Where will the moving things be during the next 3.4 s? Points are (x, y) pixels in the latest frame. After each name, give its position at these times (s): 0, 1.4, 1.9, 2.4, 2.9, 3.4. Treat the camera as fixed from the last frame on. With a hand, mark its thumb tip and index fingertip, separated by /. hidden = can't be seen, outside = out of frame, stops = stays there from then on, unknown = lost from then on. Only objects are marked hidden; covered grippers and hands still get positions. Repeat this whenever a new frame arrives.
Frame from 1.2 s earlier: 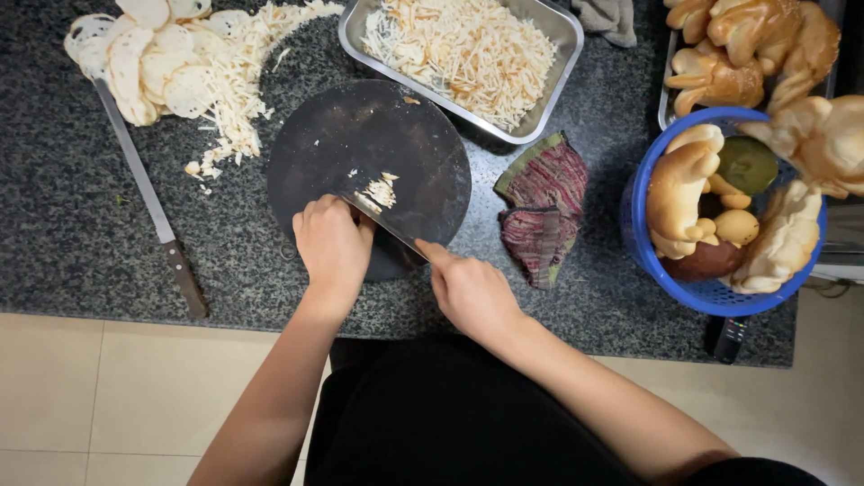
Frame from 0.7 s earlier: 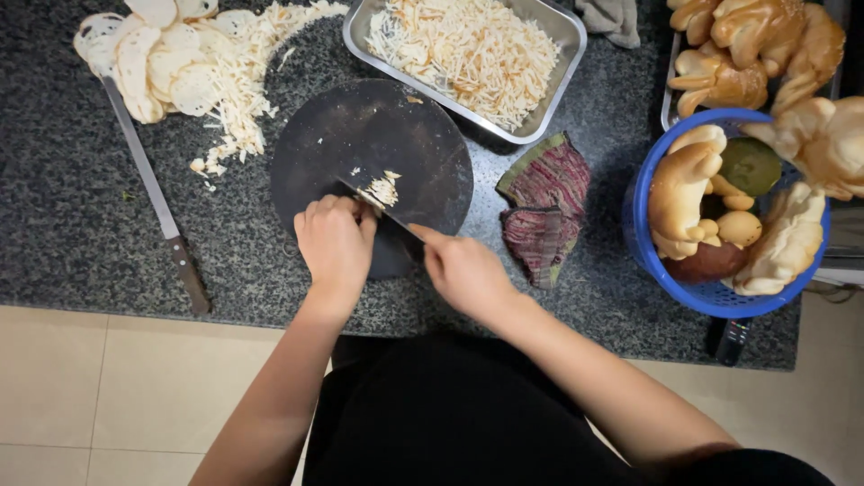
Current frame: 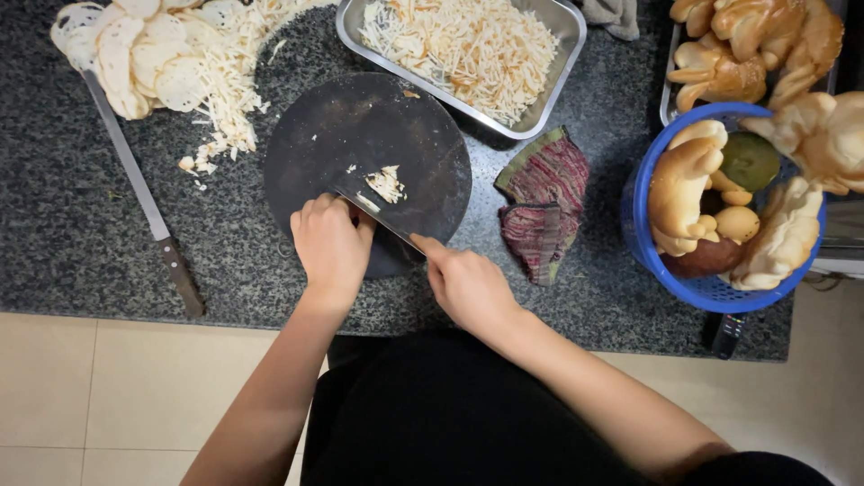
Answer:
steel cleaver with dark handle: (383, 223) (426, 199) (391, 215) (459, 98) (467, 39) (410, 58)
small bunch of chopped bread strips: (386, 184) (386, 184) (359, 192) (443, 43) hidden hidden
left hand: (364, 215)/(352, 217) (414, 237)/(348, 199) (413, 234)/(341, 193) (350, 162)/(284, 115) (307, 142)/(271, 104) (304, 146)/(277, 114)
right hand: (434, 268)/(415, 236) (446, 228)/(449, 244) (413, 248)/(415, 265) (475, 139)/(472, 160) (455, 104)/(469, 85) (404, 124)/(417, 99)

